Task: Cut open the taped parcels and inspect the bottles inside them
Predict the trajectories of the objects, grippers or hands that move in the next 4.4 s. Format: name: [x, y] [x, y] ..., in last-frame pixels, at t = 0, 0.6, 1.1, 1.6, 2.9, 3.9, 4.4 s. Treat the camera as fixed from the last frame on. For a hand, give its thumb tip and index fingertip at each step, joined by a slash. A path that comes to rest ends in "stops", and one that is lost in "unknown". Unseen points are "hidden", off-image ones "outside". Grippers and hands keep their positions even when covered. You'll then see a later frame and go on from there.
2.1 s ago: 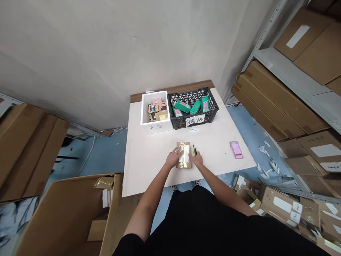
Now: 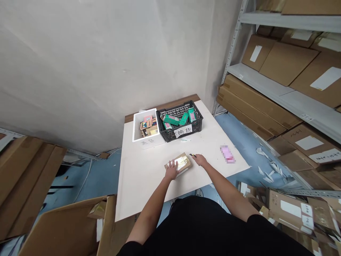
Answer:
small cardboard parcel: [178, 165] [179, 167] [180, 167] [181, 165] [164, 165] [169, 168] [170, 168]
black and yellow utility knife: [194, 156] [192, 160] [196, 164] [189, 165] [170, 180] [167, 163] [175, 179]
left hand: [180, 171]/[178, 162] [180, 173]/[179, 163] [179, 173]/[176, 163] [179, 173]/[177, 167] [161, 168]/[158, 160] [168, 176]/[167, 162] [167, 175]/[165, 162]
right hand: [192, 157]/[195, 161] [191, 161]/[193, 164] [194, 164]/[196, 167] [187, 158]/[186, 160] [165, 170]/[167, 173] [166, 166]/[166, 160] [175, 184]/[174, 178]

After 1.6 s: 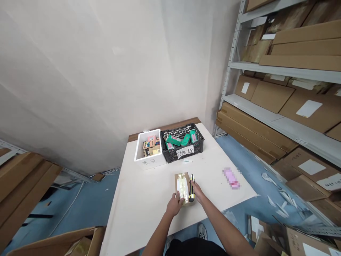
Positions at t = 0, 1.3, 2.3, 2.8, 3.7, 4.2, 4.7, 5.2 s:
small cardboard parcel: [183, 188] [164, 188] [169, 192] [171, 191] [171, 185] stops
black and yellow utility knife: [192, 188] [170, 205] [168, 185] [176, 205] [187, 193] [182, 182] [183, 188] [186, 194]
left hand: [181, 197]/[178, 191] [161, 191]/[159, 182] [168, 201]/[167, 184] [167, 200]/[166, 184] [170, 191]/[169, 181] [171, 191]/[170, 182] [171, 193]/[170, 182] [169, 191]/[169, 183]
right hand: [190, 179]/[188, 182] [166, 193]/[168, 197] [167, 189]/[168, 181] [176, 211]/[175, 204] [185, 198]/[187, 189] [183, 187]/[183, 180] [183, 196]/[183, 188] [182, 197]/[185, 196]

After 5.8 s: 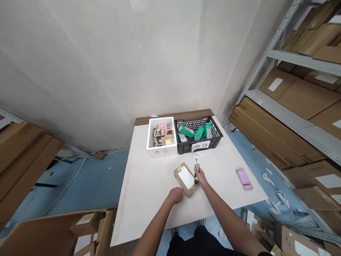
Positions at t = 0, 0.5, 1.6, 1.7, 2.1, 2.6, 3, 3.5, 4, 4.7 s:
small cardboard parcel: [186, 179] [188, 179] [192, 183] [192, 183] [192, 183] [192, 183] [193, 184] [193, 183] [197, 185] [202, 187]
black and yellow utility knife: [197, 172] [215, 187] [211, 183] [211, 183] [213, 189] [210, 180] [213, 187] [224, 196] [225, 180] [225, 180]
left hand: [181, 193]/[183, 190] [193, 191]/[193, 176] [199, 189]/[194, 180] [199, 189]/[194, 180] [199, 190]/[194, 180] [199, 190]/[194, 180] [200, 190]/[195, 180] [191, 184]/[187, 174] [195, 185]/[187, 179] [196, 188]/[195, 195]
right hand: [195, 167]/[195, 171] [210, 183]/[210, 184] [213, 192]/[208, 182] [213, 193]/[208, 183] [214, 196]/[209, 188] [209, 186]/[207, 180] [215, 194]/[210, 186] [221, 194]/[222, 196] [212, 186]/[213, 179] [202, 191]/[204, 175]

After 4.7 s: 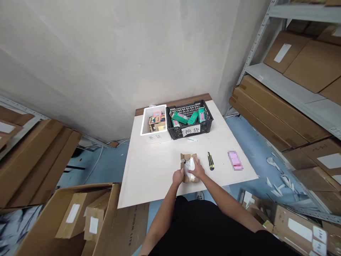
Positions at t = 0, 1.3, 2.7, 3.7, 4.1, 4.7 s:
left hand: [182, 168]/[183, 174] [186, 178]/[189, 176] [189, 183]/[190, 183] [196, 177]/[195, 169] [188, 171]/[187, 160] [193, 182]/[195, 179]
right hand: [189, 171]/[193, 158] [198, 167]/[197, 163] [189, 162]/[188, 155] [193, 164]/[190, 161] [196, 161]/[194, 160] [192, 171]/[187, 167]

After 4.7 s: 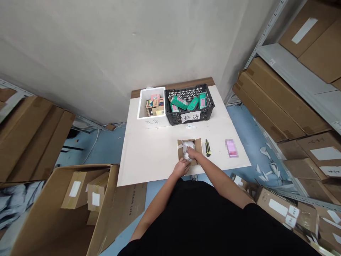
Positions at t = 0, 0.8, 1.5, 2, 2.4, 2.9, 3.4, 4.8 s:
small cardboard parcel: [190, 152] [189, 155] [188, 151] [189, 151] [187, 147] [185, 140] [181, 140] [174, 145]
white plastic packing wrap: [188, 149] [188, 149] [188, 145] [188, 145] [187, 142] [184, 137] [178, 136] [173, 138]
green product box: [186, 148] [186, 148] [190, 159] [189, 159] [190, 153] [189, 146] [183, 144] [173, 147]
left hand: [189, 167]/[191, 165] [186, 169]/[187, 170] [189, 162]/[190, 155] [191, 164]/[189, 153] [189, 159]/[184, 145] [186, 154]/[184, 148] [180, 153]/[181, 150] [167, 152]/[168, 142]
right hand: [188, 157]/[184, 153] [190, 153]/[187, 151] [193, 159]/[189, 157] [193, 162]/[187, 155] [193, 151]/[191, 146] [191, 144]/[190, 140] [181, 135]/[182, 130] [173, 149]/[174, 141]

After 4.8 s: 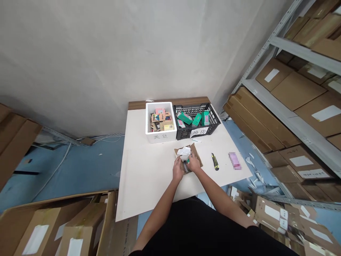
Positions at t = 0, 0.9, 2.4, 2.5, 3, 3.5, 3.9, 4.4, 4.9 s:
small cardboard parcel: [188, 159] hidden [149, 163] stops
white plastic packing wrap: [184, 152] hidden [150, 162] stops
green product box: [187, 162] [179, 155] [182, 161] [181, 159] [182, 161] stops
white bottle with silver lid: hidden hidden hidden hidden [182, 159] [181, 160] [185, 155] [186, 150] [186, 144]
right hand: [188, 164]/[187, 156] [183, 153]/[182, 149] [185, 165]/[184, 157] [184, 163]/[184, 157] [188, 157]/[187, 153] [182, 164]/[183, 159] [186, 152]/[189, 148] [184, 145]/[188, 140] [184, 158]/[192, 136]

